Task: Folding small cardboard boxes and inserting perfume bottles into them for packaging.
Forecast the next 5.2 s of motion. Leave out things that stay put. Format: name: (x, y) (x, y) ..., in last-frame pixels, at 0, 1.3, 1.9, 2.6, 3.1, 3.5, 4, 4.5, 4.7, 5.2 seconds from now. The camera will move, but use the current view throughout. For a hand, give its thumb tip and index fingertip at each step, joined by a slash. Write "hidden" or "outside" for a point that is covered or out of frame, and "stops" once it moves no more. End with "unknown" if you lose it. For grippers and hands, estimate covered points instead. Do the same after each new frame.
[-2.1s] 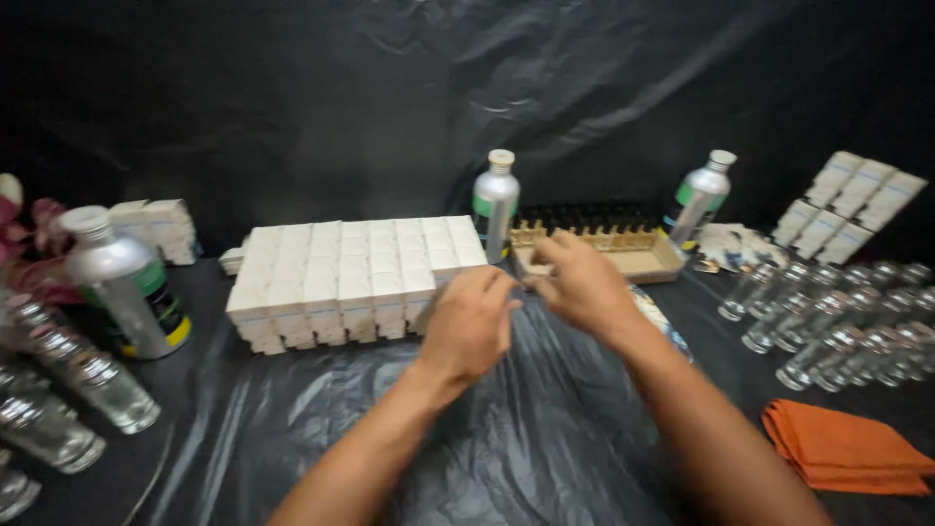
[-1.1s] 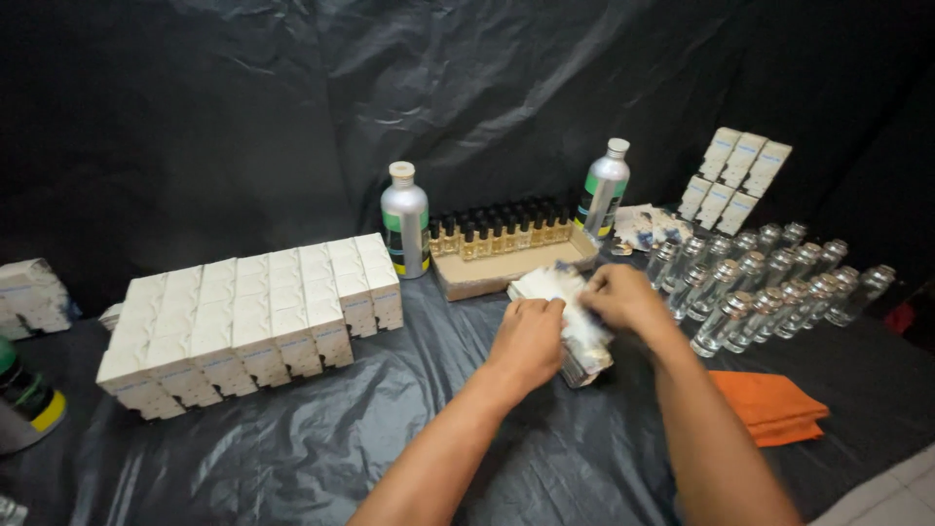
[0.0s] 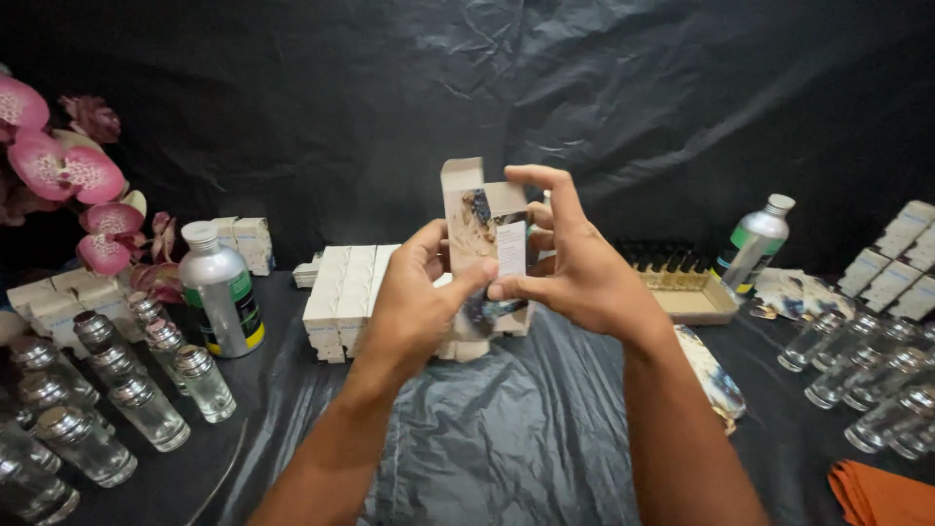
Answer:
marble-patterned perfume carton: (485, 251) (463, 240) (467, 263) (458, 252) (468, 261) (472, 272) (490, 292) (494, 297) stops
left hand: (503, 263)/(486, 236) (453, 243)/(445, 243) (465, 245)/(465, 237) (436, 242)/(431, 234) (484, 302)/(452, 240) (471, 310)/(461, 255) (484, 338)/(486, 277) (491, 331)/(494, 283) (495, 333)/(495, 287) (508, 338)/(490, 296)
right hand: (484, 297)/(502, 171) (479, 246)/(505, 249) (495, 250)/(499, 247) (483, 257)/(516, 195) (482, 290)/(486, 230) (517, 226)/(518, 202) (511, 234)/(511, 229) (514, 248)/(503, 231) (500, 250)/(498, 238) (509, 251)/(495, 234)

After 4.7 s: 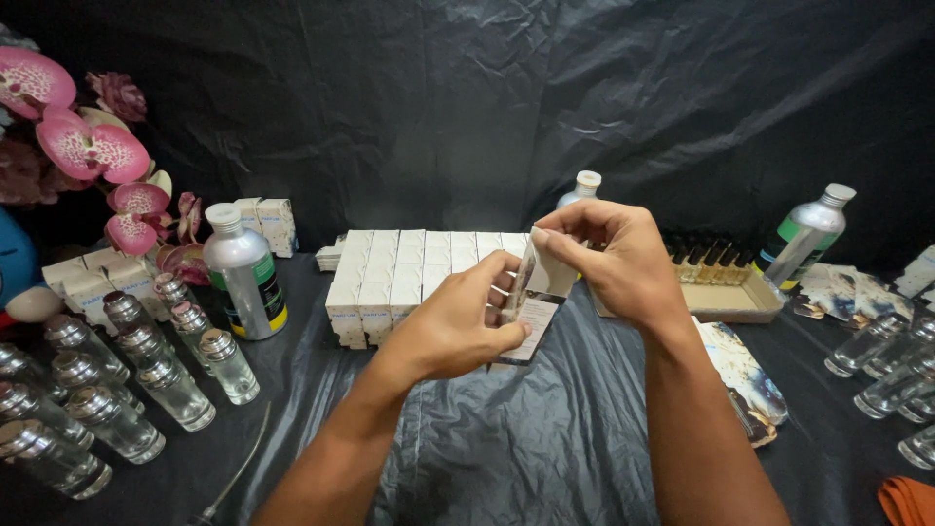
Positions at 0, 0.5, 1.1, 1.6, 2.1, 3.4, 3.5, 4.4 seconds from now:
marble-patterned perfume carton: (533, 292) (531, 297) (530, 299) (530, 300) (531, 300) (511, 296) (523, 285) (529, 311)
left hand: (529, 328)/(529, 278) (543, 334)/(524, 287) (542, 347)/(521, 296) (543, 346)/(524, 291) (539, 348)/(523, 298) (508, 336)/(506, 287) (515, 338)/(503, 291) (548, 338)/(524, 280)
right hand: (536, 239)/(534, 225) (546, 240)/(531, 222) (549, 243)/(529, 224) (548, 245)/(530, 227) (542, 254)/(530, 227) (529, 283)/(520, 234) (565, 215)/(533, 224) (546, 249)/(535, 235)

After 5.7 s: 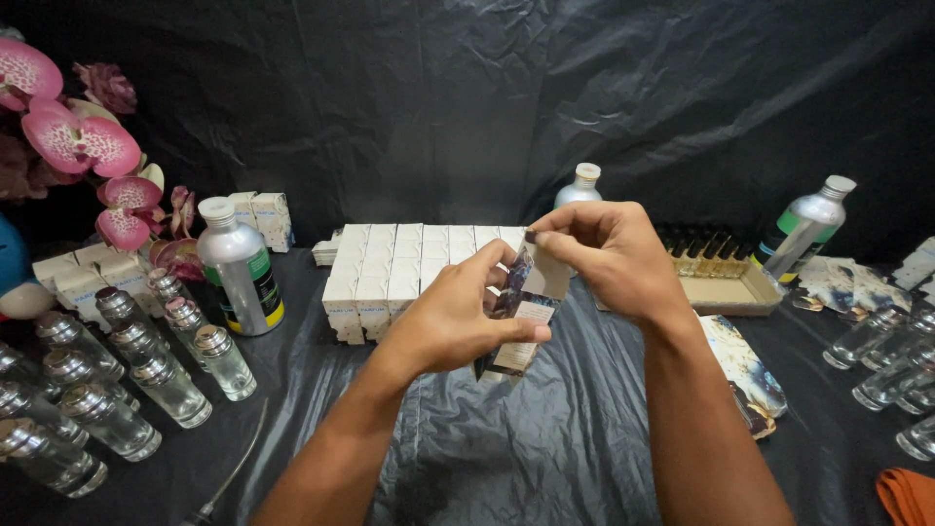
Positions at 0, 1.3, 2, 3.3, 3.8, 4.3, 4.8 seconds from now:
marble-patterned perfume carton: (523, 302) (527, 299) (516, 274) (511, 294) (497, 260) (559, 307) (602, 319)
left hand: (545, 334)/(523, 276) (542, 344)/(522, 276) (525, 304)/(506, 206) (528, 286)/(513, 240) (500, 250)/(458, 208) (548, 337)/(557, 281) (602, 353)/(592, 314)
right hand: (536, 241)/(525, 232) (545, 245)/(539, 213) (557, 243)/(528, 224) (533, 258)/(521, 245) (528, 300)/(519, 219) (562, 302)/(562, 207) (634, 242)/(628, 235)

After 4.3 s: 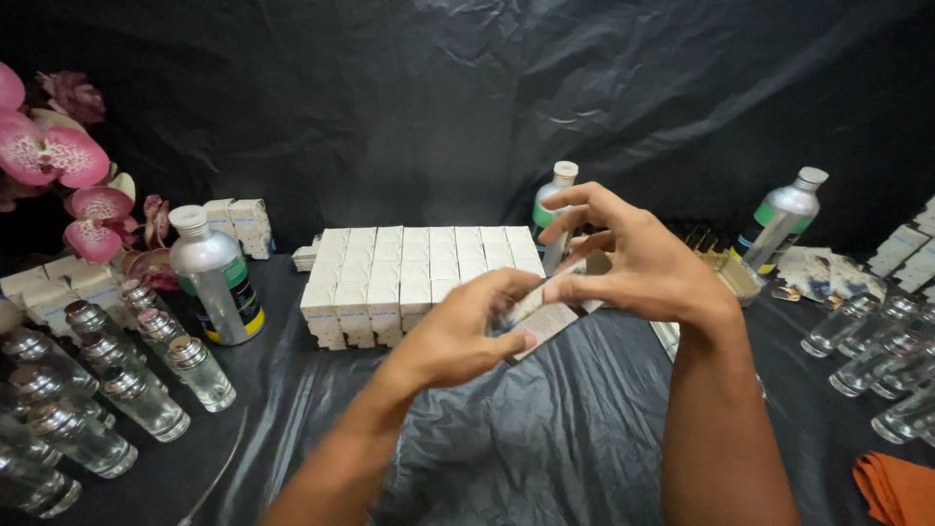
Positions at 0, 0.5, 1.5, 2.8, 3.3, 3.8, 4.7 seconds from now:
marble-patterned perfume carton: (545, 308) (591, 318) (590, 330) (461, 351) stops
small black-capped perfume bottle: hidden hidden (616, 257) (468, 304) (480, 299) (467, 294) (469, 320)
left hand: (534, 339)/(543, 282) (592, 352)/(580, 313) (598, 351)/(580, 322) (472, 366)/(454, 338) (469, 367)/(451, 328) (464, 364)/(448, 313) (464, 371)/(439, 317)
right hand: (547, 303)/(545, 207) (621, 240)/(615, 233) (615, 250)/(614, 246) (489, 288)/(488, 275) (507, 284)/(502, 268) (495, 281)/(496, 271) (493, 303)/(489, 290)

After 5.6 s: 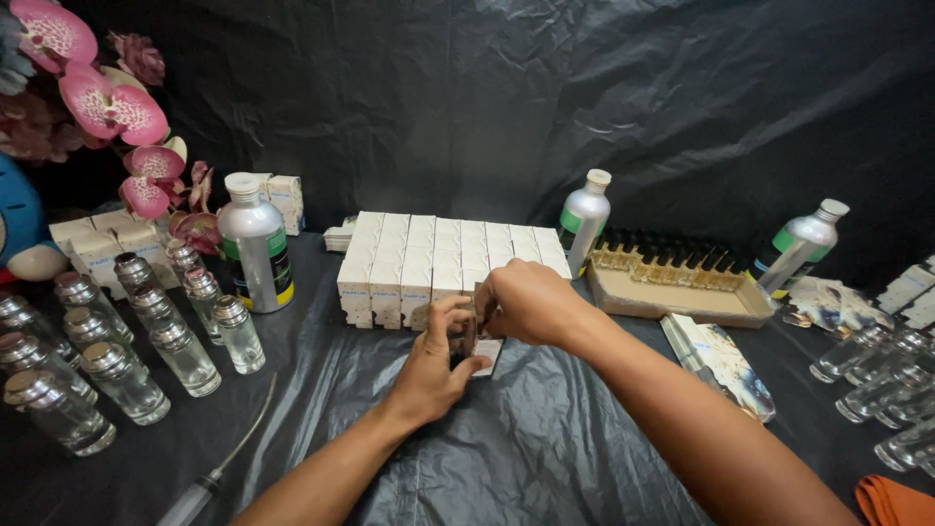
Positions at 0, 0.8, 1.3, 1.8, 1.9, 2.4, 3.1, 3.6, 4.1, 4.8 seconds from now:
marble-patterned perfume carton: (481, 343) (483, 339) (484, 339) (481, 340) (484, 340) (510, 347) (539, 313) stops
left hand: (492, 357)/(468, 296) (487, 355)/(484, 311) (485, 346)/(490, 322) (482, 343)/(480, 321) (481, 341)/(484, 323) (506, 371)/(505, 311) (509, 324)/(511, 288) (501, 300)/(515, 288) (519, 311)/(518, 286) (672, 371)/(677, 360)
right hand: (484, 329)/(481, 324) (513, 329)/(494, 315) (504, 294)/(495, 292) (488, 335)/(491, 326) (491, 337)/(492, 326) (510, 360)/(505, 330) (543, 316)/(547, 294) (537, 307)/(538, 291) (540, 313)/(542, 284) (720, 371)/(739, 368)

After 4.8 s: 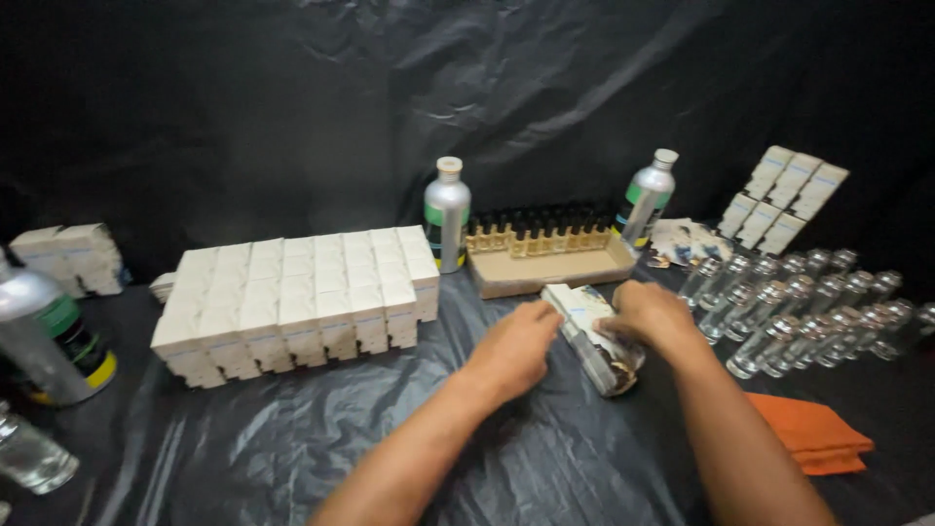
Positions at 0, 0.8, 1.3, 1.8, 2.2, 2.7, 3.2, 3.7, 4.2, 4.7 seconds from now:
marble-patterned perfume carton: (599, 327) (606, 293) (490, 290) (342, 282) (311, 271) (302, 277) (308, 252) (313, 272) (302, 256) (324, 279)
left hand: (554, 338)/(557, 327) (598, 298)/(580, 288) (513, 286)/(474, 253) (395, 300)/(378, 239) (362, 253)/(353, 256) (343, 257)/(331, 258) (337, 255)/(331, 250) (338, 249)/(338, 242) (322, 252)/(313, 248) (340, 272)/(332, 245)
right hand: (598, 325)/(615, 318) (620, 286)/(625, 278) (498, 342)/(479, 236) (379, 334)/(367, 233) (371, 275)/(402, 245) (368, 269)/(377, 264) (361, 265)/(400, 272) (382, 255)/(393, 259) (369, 271)/(395, 269) (390, 296)/(386, 215)

